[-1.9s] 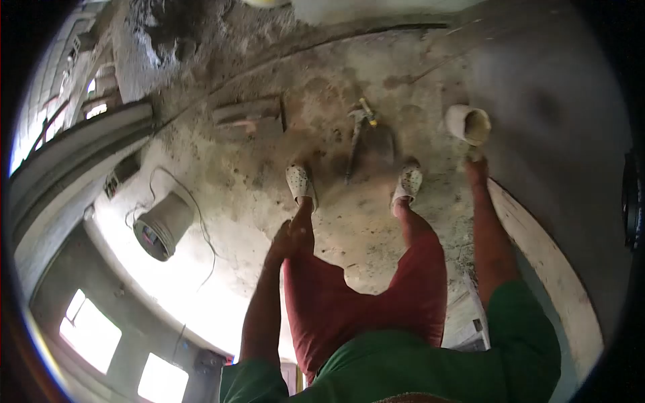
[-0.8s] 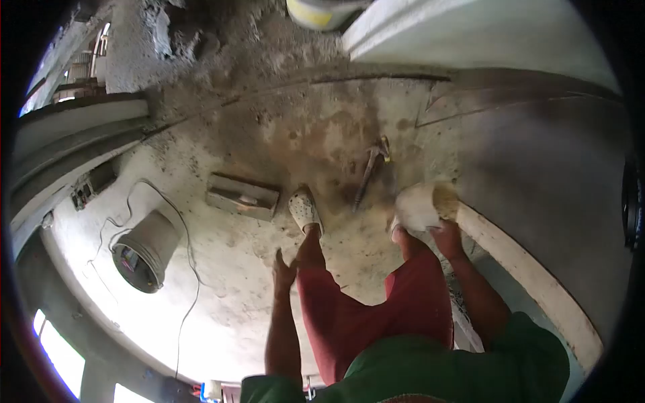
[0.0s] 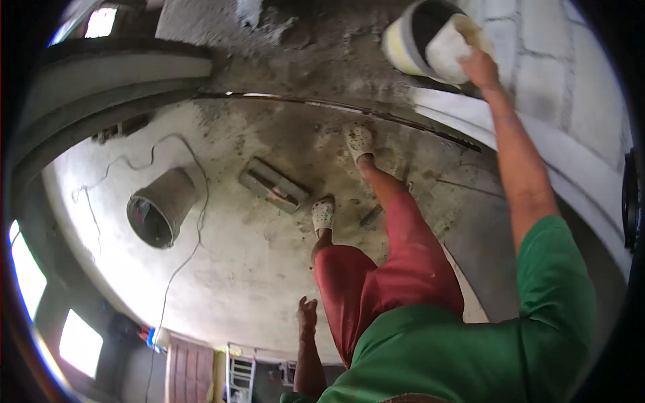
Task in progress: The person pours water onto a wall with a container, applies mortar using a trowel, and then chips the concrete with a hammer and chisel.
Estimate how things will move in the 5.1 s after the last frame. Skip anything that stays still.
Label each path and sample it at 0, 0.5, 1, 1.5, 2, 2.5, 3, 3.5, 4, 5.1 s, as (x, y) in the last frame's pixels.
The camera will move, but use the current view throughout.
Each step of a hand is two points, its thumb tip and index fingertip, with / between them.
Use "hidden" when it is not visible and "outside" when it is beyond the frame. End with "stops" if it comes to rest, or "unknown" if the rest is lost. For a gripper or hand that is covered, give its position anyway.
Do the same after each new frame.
white plastic container: (456, 48) (442, 50) (456, 39) (298, 100) (239, 119) (266, 122) (288, 114) (329, 138) (321, 132) (373, 145)
left hand: (314, 301)/(305, 296) (330, 283)/(322, 282) (338, 241)/(311, 236) (323, 253)/(301, 250) (320, 258)/(302, 256) (321, 255)/(302, 254) (325, 255)/(306, 253) (319, 256)/(298, 251) (326, 255)/(304, 248) (340, 254)/(318, 246)
right hand: (458, 58)/(468, 52) (435, 37)/(439, 31) (464, 54)/(470, 51) (302, 101)/(304, 89) (250, 127)/(250, 120) (270, 125)/(273, 119) (302, 127)/(305, 122) (334, 145)/(338, 137) (320, 136)/(324, 129) (366, 138)/(371, 135)

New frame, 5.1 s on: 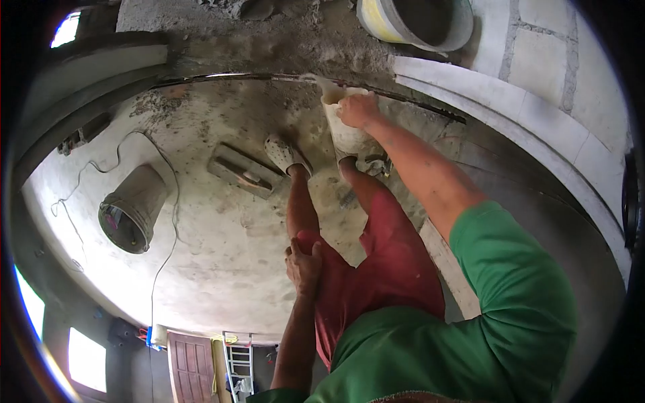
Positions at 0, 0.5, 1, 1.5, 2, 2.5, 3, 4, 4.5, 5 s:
white plastic container: (348, 121) (411, 130) (389, 131) (425, 128) (346, 152) (373, 107) (414, 88) (427, 14) (480, 54) (409, 150)
left hand: (317, 246)/(293, 239) (322, 244)/(298, 237) (325, 243)/(300, 236) (323, 247)/(298, 240) (321, 250)/(298, 240) (319, 249)/(296, 239) (306, 239)/(281, 228) (325, 216)/(297, 211) (307, 228)/(281, 216) (318, 251)/(294, 236)
right hand: (339, 113)/(345, 109) (403, 134)/(408, 131) (387, 120)/(391, 117) (417, 128)/(424, 126) (357, 140)/(357, 136) (393, 97)/(393, 104) (447, 87)/(448, 98) outside/(456, 2) (484, 65)/(484, 61) (414, 144)/(416, 140)

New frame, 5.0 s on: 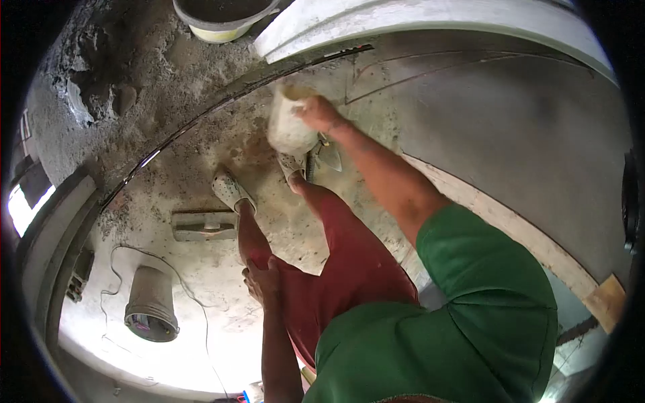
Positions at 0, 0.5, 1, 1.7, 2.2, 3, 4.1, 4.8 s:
white plastic container: (293, 120) (339, 87) (316, 127) (360, 88) (297, 163) (326, 152) (202, 128) (124, 36)
left hand: (272, 261)/(247, 260) (283, 260)/(259, 259) (283, 261)/(257, 261) (283, 259)/(259, 260) (276, 263)/(253, 263) (270, 265)/(246, 266) (231, 275)/(216, 274) (236, 249)/(222, 257)
right hand: (292, 112)/(296, 105) (334, 99)/(340, 95) (333, 120)/(339, 114) (365, 98)/(368, 94) (306, 175)/(305, 170) (333, 166)/(335, 160) (203, 150)/(207, 136) (117, 39)/(126, 32)

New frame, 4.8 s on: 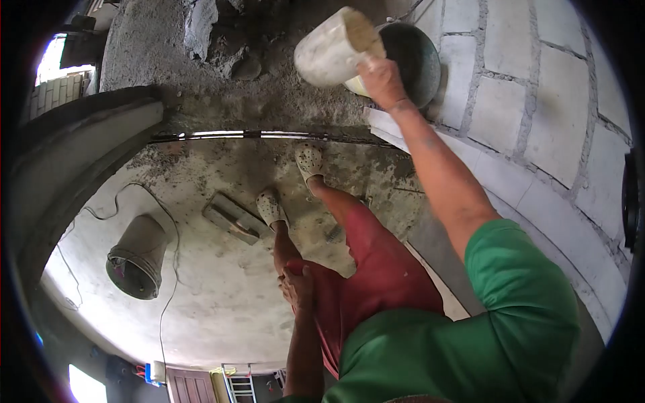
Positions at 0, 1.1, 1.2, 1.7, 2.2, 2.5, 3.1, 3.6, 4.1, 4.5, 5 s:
white plastic container: (338, 47) (399, 73) stops
pointed trowel with yellow handle: (364, 220) (364, 220) (364, 220) (364, 220) (364, 220) (364, 220) (368, 219) (350, 246) (277, 157) (322, 161) (322, 149)
left hand: (307, 270)/(284, 269) (296, 319)/(281, 315) (290, 318)/(274, 312) (264, 323)/(250, 312) (281, 319)/(262, 307) (292, 306)/(274, 295) (295, 302)/(277, 292) (295, 306)/(271, 295) (279, 280)/(257, 272) (289, 272)/(268, 267) (284, 271)/(264, 266)
right hand: (355, 63)/(360, 62) (394, 124)/(392, 121) (387, 161)/(384, 157) (393, 279)/(393, 274) (381, 260)/(377, 260) (380, 210)/(373, 213) (368, 225)/(366, 226) (354, 255)/(351, 253) (290, 170)/(297, 172) (322, 166)/(331, 165) (340, 166)/(349, 164)

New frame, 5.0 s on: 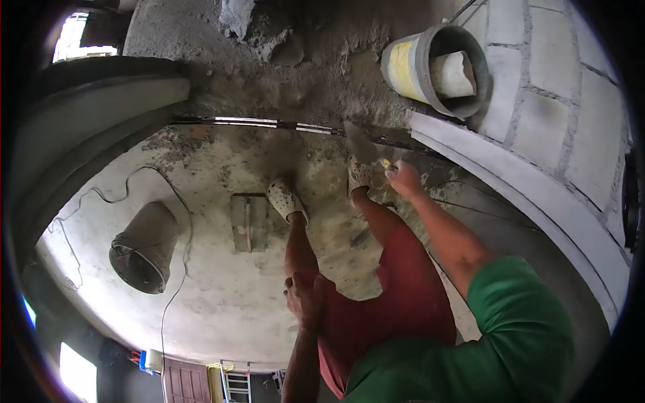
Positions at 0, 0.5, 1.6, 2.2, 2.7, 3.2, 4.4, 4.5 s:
white plastic container: (453, 76) (453, 76) (453, 76) (451, 73) (463, 65) (403, 8) outside (427, 7)
pointed trowel with yellow handle: (366, 148) (311, 54) (339, 83) (353, 62) stops
left hand: (320, 280)/(296, 273) (306, 271)/(282, 265) (314, 254)/(289, 250) (317, 252)/(292, 249) (320, 253)/(296, 251) (312, 264)/(289, 261) (319, 265)/(299, 264) (318, 266)/(298, 264)
right hand: (388, 168)/(396, 168) (327, 72)/(334, 77) (349, 100)/(359, 105) (456, 63)/(459, 67) (473, 66)/(483, 69) (422, 3)/outside (416, 3)/(424, 3) (451, 17)/(456, 19)

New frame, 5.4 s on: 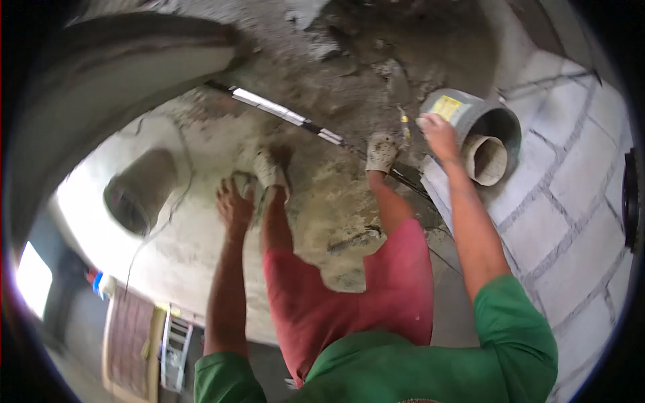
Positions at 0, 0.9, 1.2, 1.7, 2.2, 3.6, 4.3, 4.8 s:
pointed trowel with yellow handle: (399, 96) (438, 32) (412, 17) (408, 50) (409, 54) (389, 46) (360, 54) (416, 79)
left hand: (252, 190)/(232, 176) (344, 209)/(338, 186) (349, 181)/(339, 166) (354, 173)/(343, 161) (354, 177)/(344, 165) (354, 173)/(346, 163) (349, 173)/(340, 163) (348, 169)/(340, 159)
right hand: (426, 120)/(426, 116) (452, 67)/(457, 63) (427, 30)/(428, 30) (405, 76)/(417, 84) (408, 76)/(420, 84) (395, 61)/(397, 74) (371, 69)/(381, 75) (409, 89)/(411, 98)

